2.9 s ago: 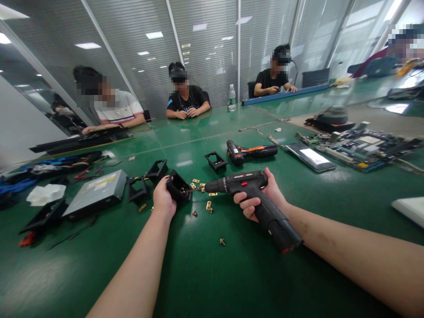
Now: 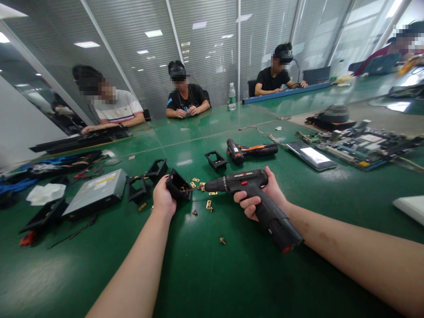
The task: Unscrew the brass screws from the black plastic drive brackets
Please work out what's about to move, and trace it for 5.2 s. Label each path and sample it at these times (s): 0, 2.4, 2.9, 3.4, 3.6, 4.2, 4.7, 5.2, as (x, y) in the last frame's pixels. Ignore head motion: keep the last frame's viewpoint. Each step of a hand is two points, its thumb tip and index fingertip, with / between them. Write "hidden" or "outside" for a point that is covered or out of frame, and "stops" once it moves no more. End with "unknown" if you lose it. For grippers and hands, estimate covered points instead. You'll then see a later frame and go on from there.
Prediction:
black cordless drill with red switch: (254, 188) (227, 253) (226, 255) (224, 256) (225, 251) (231, 234) (228, 234) (226, 244)
left hand: (171, 176)/(172, 176) (163, 177)/(170, 176) (161, 178)/(170, 177) (165, 178)/(173, 177) (169, 179)/(176, 178) (179, 176)/(186, 177) (160, 171)/(180, 180) (177, 171)/(185, 179)
right hand: (262, 169)/(244, 188) outside/(202, 206) outside/(200, 205) outside/(201, 207) outside/(202, 205) (267, 312)/(211, 199) outside/(211, 197) outside/(210, 202)

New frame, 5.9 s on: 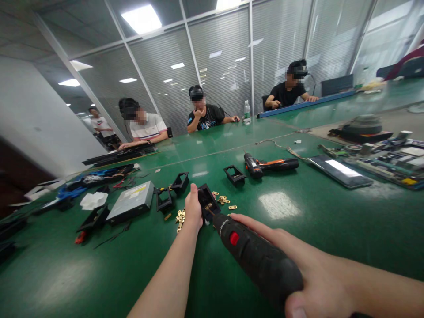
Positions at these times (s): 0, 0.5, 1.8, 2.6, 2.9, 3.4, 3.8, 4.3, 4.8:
black cordless drill with red switch: (256, 256) (256, 252) (254, 247) stops
right hand: outside/(235, 216) outside/(235, 213) (287, 314)/(236, 212) outside/(232, 212) outside/(234, 212) (292, 299)/(234, 213) (291, 314)/(234, 212) (293, 312)/(235, 212) (288, 308)/(235, 213)

